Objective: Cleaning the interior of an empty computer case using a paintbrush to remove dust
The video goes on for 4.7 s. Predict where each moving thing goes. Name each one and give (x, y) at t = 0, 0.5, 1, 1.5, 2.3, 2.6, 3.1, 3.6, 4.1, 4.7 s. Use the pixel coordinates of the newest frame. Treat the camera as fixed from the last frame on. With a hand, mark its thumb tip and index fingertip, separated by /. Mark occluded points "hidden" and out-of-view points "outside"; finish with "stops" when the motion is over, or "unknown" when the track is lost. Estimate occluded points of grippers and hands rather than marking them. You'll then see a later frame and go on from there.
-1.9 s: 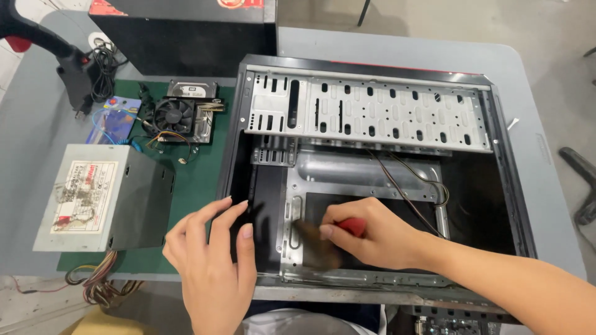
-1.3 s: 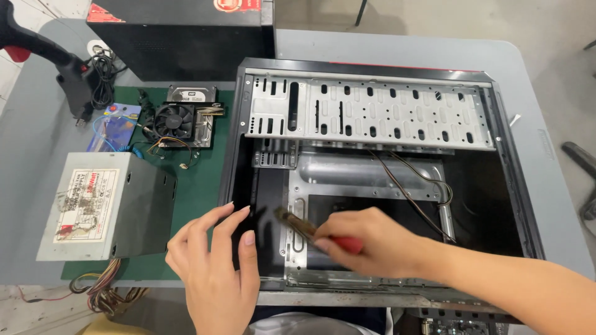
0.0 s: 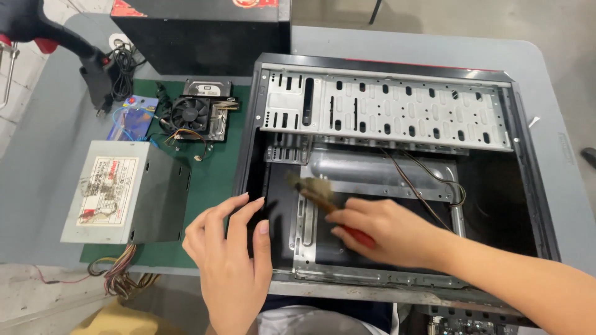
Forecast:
red-handled paintbrush: (329, 207) (318, 246) (301, 184) (282, 220) (384, 177) (334, 240) (367, 246) (393, 203) (346, 225) (365, 195)
left hand: (261, 223)/(261, 202) (259, 223)/(261, 204) (250, 225)/(255, 198) (256, 226)/(260, 206) (265, 223)/(265, 203) (263, 222)/(262, 203) (265, 222)/(265, 202) (268, 224)/(268, 205) (268, 224)/(266, 206) (321, 252)/(316, 206)
right hand: (336, 235)/(328, 221) (335, 233)/(325, 243) (328, 203)/(326, 203) (304, 221)/(298, 230) (396, 198)/(408, 205) (360, 231)/(355, 249) (355, 233)/(369, 249) (374, 228)/(408, 227) (369, 226)/(353, 235) (374, 226)/(369, 211)

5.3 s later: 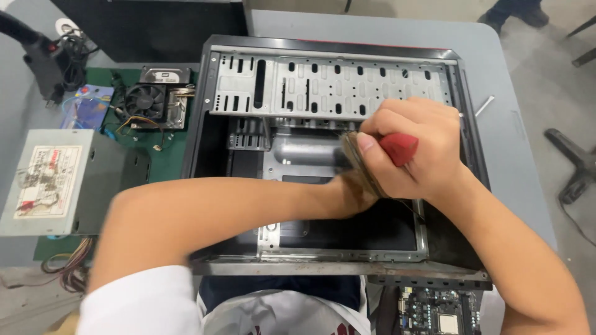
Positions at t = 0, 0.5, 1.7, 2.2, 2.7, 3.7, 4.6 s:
red-handled paintbrush: (372, 158) (370, 153) (307, 160) (351, 149) (338, 172) (276, 196) (275, 211)
bundle of multicolored case wires: hidden hidden (234, 154) (227, 155) (242, 149) (213, 151) (232, 148)
left hand: (373, 182)/(376, 175) (419, 188)/(428, 169) (203, 232)/(233, 172) (207, 218)/(235, 174) (225, 201)/(236, 173) (196, 235)/(230, 169) (217, 202)/(236, 171)
right hand: (360, 135)/(363, 144) (367, 130)/(363, 141) (318, 178)/(305, 171) (361, 166)/(351, 159) (335, 199)/(341, 201) (284, 211)/(279, 208) (287, 207)/(277, 212)

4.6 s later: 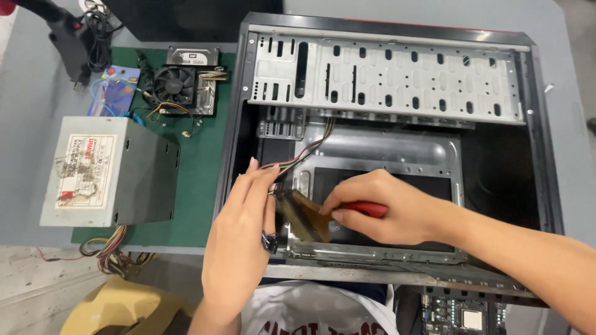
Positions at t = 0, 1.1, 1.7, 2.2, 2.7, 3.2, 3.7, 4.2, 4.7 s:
red-handled paintbrush: (321, 217) (373, 132) (380, 134) (378, 134) (385, 134) (408, 133) (431, 133) (367, 159) (410, 165)
bundle of multicolored case wires: (296, 160) (303, 164) (308, 166) stops
right hand: (335, 214)/(323, 217) (385, 145)/(378, 150) (393, 145)/(382, 147) (383, 145)/(379, 149) (395, 156)/(386, 155) (430, 147)/(418, 137) (411, 152)/(414, 150) (356, 189)/(369, 191) (405, 170)/(422, 182)

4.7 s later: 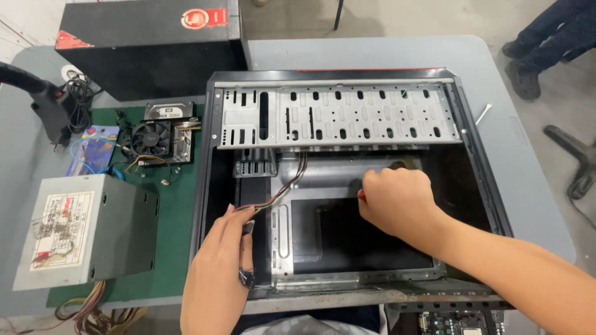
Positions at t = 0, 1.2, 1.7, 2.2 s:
red-handled paintbrush: (372, 186) (337, 192) (294, 213) (281, 232)
bundle of multicolored case wires: (276, 196) (266, 196) (264, 194) (260, 194)
left hand: (242, 241)/(253, 212) (237, 240)/(241, 203) (232, 240)/(240, 204) (225, 254)/(241, 206)
right hand: (369, 191)/(385, 201) (341, 200)/(347, 204) (307, 236)/(298, 224) (298, 259)/(283, 247)

